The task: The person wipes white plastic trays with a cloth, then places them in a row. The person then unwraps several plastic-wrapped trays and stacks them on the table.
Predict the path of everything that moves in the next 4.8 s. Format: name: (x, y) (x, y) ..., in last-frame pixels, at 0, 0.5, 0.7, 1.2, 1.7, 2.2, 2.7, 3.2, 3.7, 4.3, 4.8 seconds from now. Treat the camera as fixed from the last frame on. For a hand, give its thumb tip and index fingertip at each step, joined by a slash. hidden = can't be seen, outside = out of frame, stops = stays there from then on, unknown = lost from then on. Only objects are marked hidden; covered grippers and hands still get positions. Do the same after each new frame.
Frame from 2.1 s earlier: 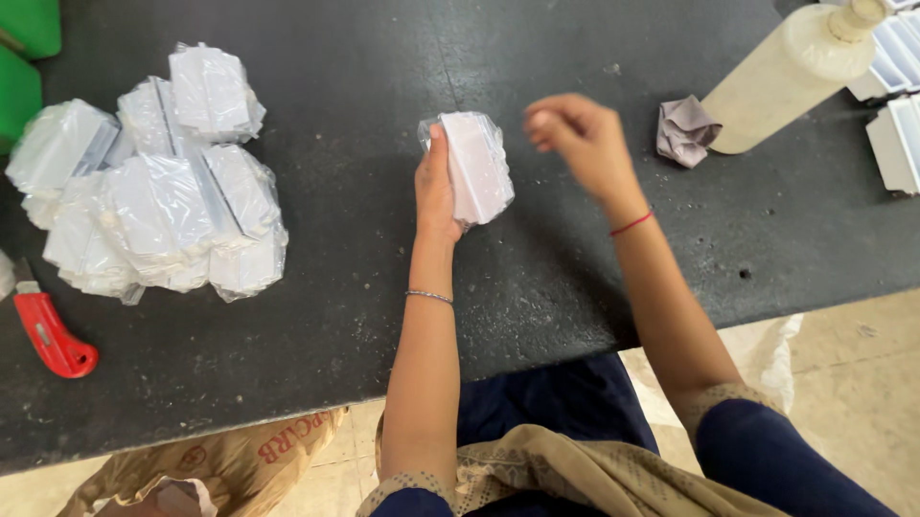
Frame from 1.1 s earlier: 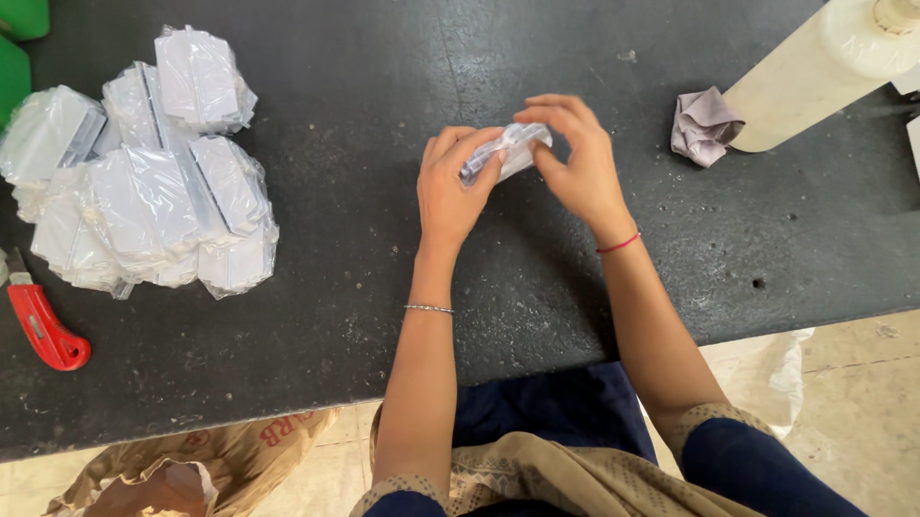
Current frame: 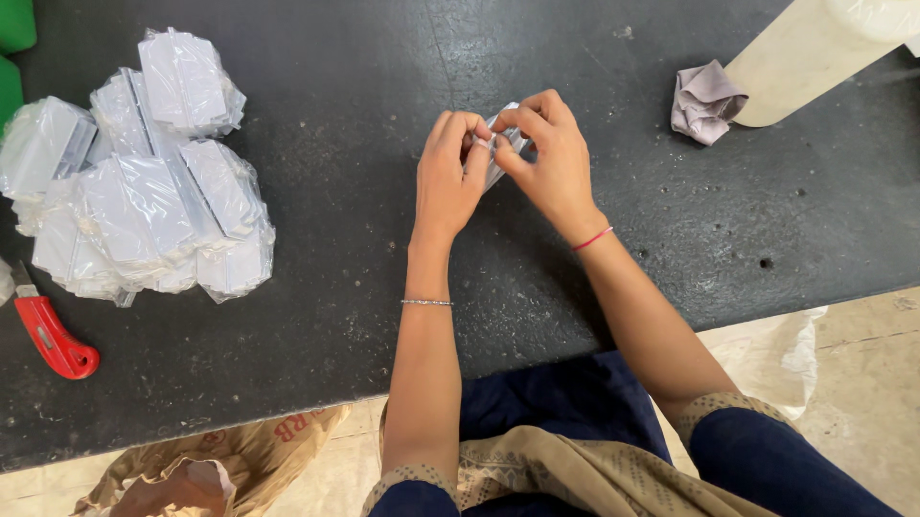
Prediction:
clear plastic bag of white trays: (497, 146) (487, 148) (492, 148) (487, 157) (477, 171) (476, 185) (474, 192) (473, 172) (509, 159) (498, 169) (493, 170)
left hand: (482, 140)/(484, 134) (482, 143)/(478, 121) (488, 142)/(479, 131) (481, 139)/(473, 145) (468, 131)/(459, 138) (454, 125)/(445, 141) (465, 133)/(453, 129) (480, 158)/(464, 146) (517, 151)/(498, 149) (498, 147)/(490, 130) (481, 142)/(478, 135)
right hand: (499, 141)/(500, 125) (499, 144)/(502, 124) (498, 145)/(501, 127) (489, 154)/(498, 138) (483, 160)/(491, 151) (474, 170)/(481, 159) (472, 175)/(481, 162) (495, 141)/(492, 130) (529, 112)/(529, 118) (508, 134)/(512, 133) (510, 148)/(497, 128)

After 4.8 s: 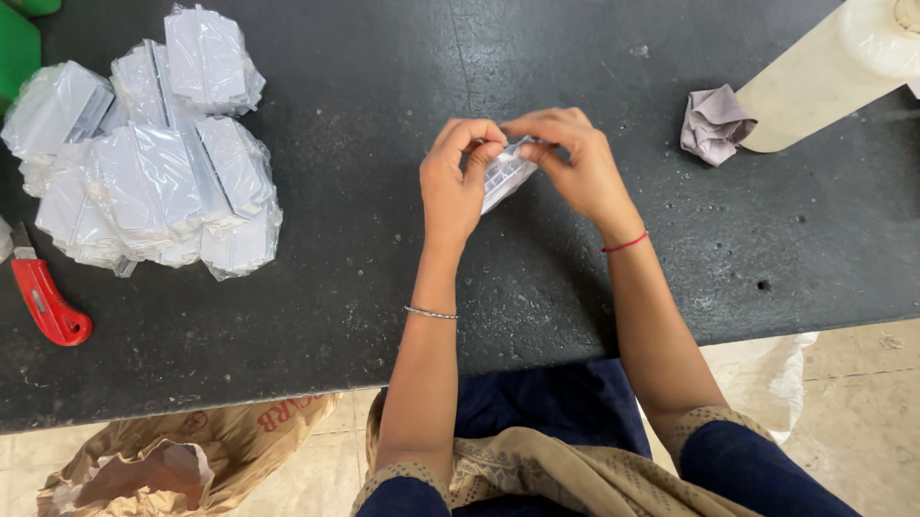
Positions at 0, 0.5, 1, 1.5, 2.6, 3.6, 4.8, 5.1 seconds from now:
clear plastic bag of white trays: (503, 172) (503, 169) (506, 167) (496, 148) (513, 176) (509, 181) (506, 189) (502, 173)
left hand: (494, 143)/(492, 136) (495, 148)/(485, 126) (478, 142)/(474, 138) (470, 143)/(458, 122) (513, 152)/(507, 140) (504, 151)/(474, 161) (492, 129)/(475, 130) (434, 108)/(431, 98)
right hand: (522, 152)/(511, 131) (514, 156)/(518, 146) (520, 145)/(528, 140) (526, 135)/(533, 122) (533, 128)/(537, 103) (533, 148)/(542, 148) (502, 150)/(497, 153) (512, 197)/(496, 119)

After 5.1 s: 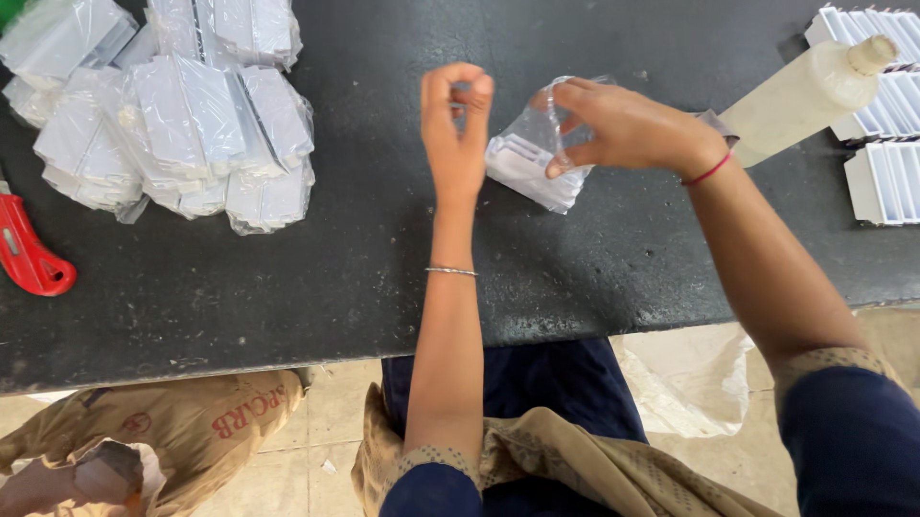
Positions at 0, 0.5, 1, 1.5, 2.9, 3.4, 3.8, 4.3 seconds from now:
clear plastic bag of white trays: (540, 155) (525, 88) (523, 107) (493, 100) (561, 158) (557, 163) (551, 166) (553, 173)
white plastic tray: hidden hidden hidden (548, 112) (596, 124) stops
white plastic tray: hidden hidden hidden (456, 118) (512, 161) (514, 166) (511, 173) (510, 180)
left hand: (489, 86)/(480, 79) (504, 87)/(504, 74) (482, 84)/(495, 83) (447, 84)/(456, 84) (520, 101)/(539, 113) (520, 111)/(516, 112) (520, 107)/(510, 116) (540, 129)/(530, 133)
right hand: (550, 177)/(538, 106) (588, 68)/(580, 22) (566, 93)/(557, 82) (579, 106)/(581, 100) (548, 148)/(552, 118) (543, 162)/(551, 127) (531, 170)/(547, 145) (532, 190)/(538, 151)

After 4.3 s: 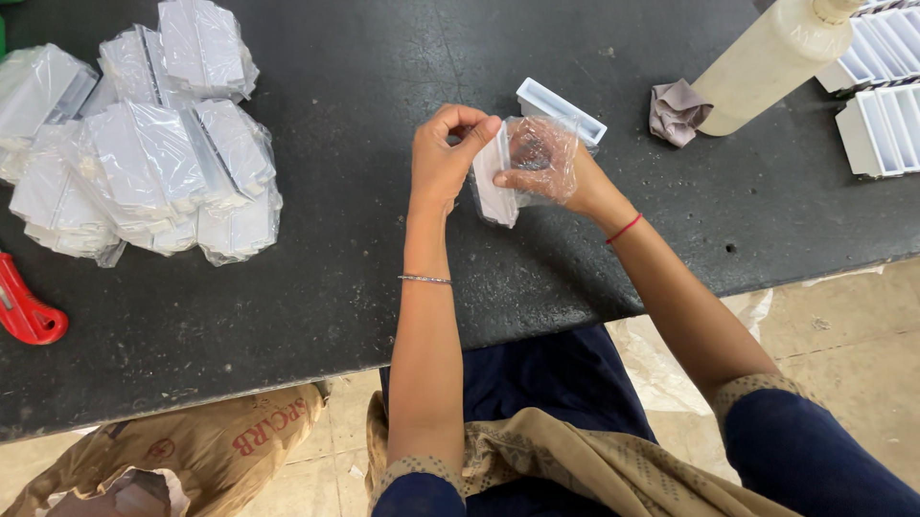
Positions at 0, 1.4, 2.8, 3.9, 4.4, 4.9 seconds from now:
clear plastic bag of white trays: (520, 165) (519, 171) (481, 152) (855, 339) hidden hidden
white plastic tray: (494, 174) (500, 185) (518, 169) (538, 165) stops
clear plastic bag of white trays: (142, 158) (142, 158) (142, 158) hidden hidden (196, 52)
left hand: (501, 122)/(493, 128) (476, 121)/(469, 128) (426, 89)/(431, 92) (221, 226)/(203, 225) (226, 231)/(191, 223) (163, 99)/(110, 110)
right hand: (500, 185)/(503, 144) (499, 167)/(509, 163) (500, 169)/(490, 124) (886, 336)/(880, 333) (749, 327)/(759, 311) (782, 217)/(782, 200)

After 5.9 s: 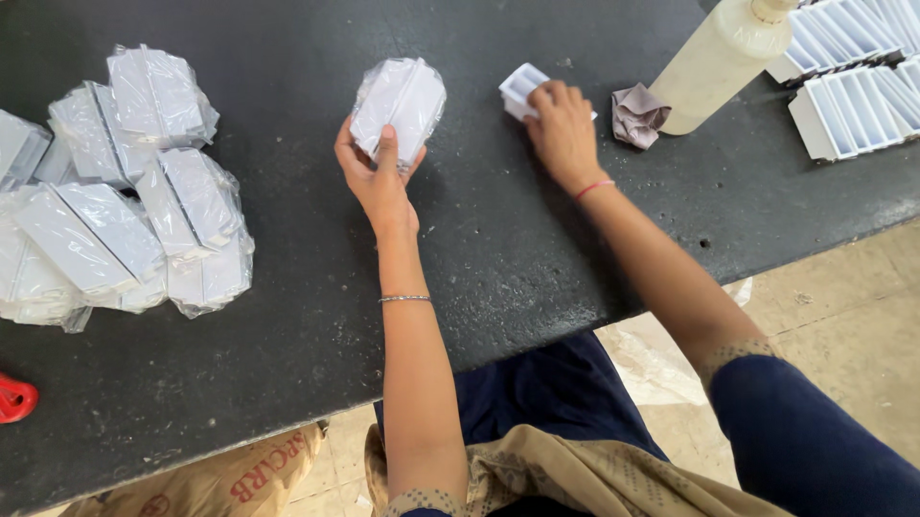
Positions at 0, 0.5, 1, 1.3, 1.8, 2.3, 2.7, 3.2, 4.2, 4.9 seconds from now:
white plastic tray: (549, 86) (568, 64) (580, 75) stops
white plastic tray: (529, 101) (550, 83) (561, 94) stops
clear plastic bag of white trays: (398, 109) (423, 110) (468, 137) (471, 149) (476, 148) (476, 153) (462, 141) (441, 147) (485, 178) (484, 185)
left hand: (388, 126)/(357, 115) (414, 129)/(382, 109) (458, 164)/(446, 123) (469, 161)/(455, 137) (472, 147)/(470, 125) (472, 150)/(471, 140) (476, 162)/(477, 148) (467, 179)/(466, 156) (478, 152)/(478, 136) (475, 158)/(478, 147)
right hand: (527, 119)/(531, 100) (546, 91)/(556, 83) (490, 121)/(484, 91) (486, 153)/(483, 125) (484, 145)/(485, 129) (481, 150)/(485, 142) (490, 151)/(487, 140) (482, 169)/(473, 153) (500, 147)/(494, 134) (492, 152)/(492, 141)

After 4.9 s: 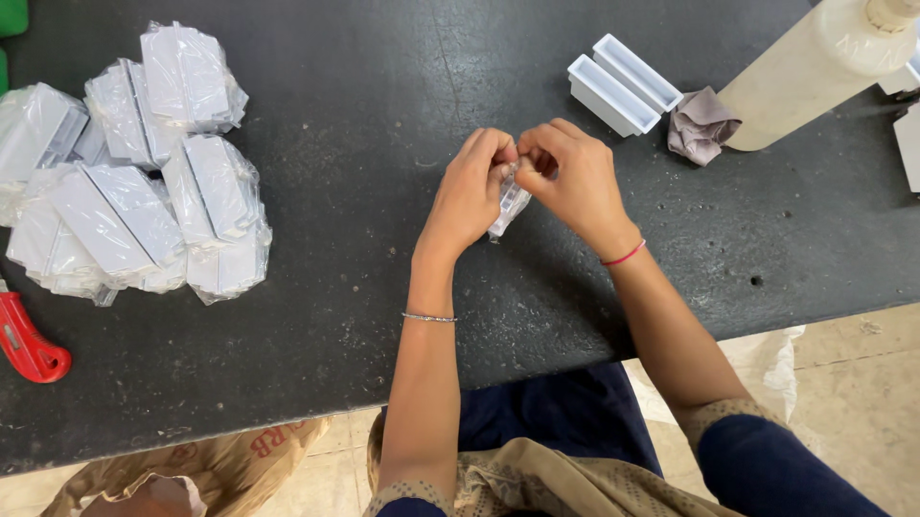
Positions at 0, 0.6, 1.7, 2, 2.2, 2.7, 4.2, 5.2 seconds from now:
clear plastic bag of white trays: (509, 198) (510, 194) (513, 198) (514, 197) (514, 191) (517, 187) (524, 178) (522, 189)
left hand: (503, 165)/(506, 154) (512, 169)/(510, 157) (517, 173)/(514, 163) (514, 169)/(512, 153) (513, 164)/(512, 146) (524, 166)/(516, 150) (516, 159)/(511, 149) (515, 166)/(514, 157)
right hand: (521, 161)/(524, 149) (527, 155)/(524, 148) (526, 166)/(527, 152) (530, 155)/(531, 145) (532, 146)/(531, 138) (536, 142)/(534, 138) (553, 130)/(544, 131) (527, 136)/(519, 139)

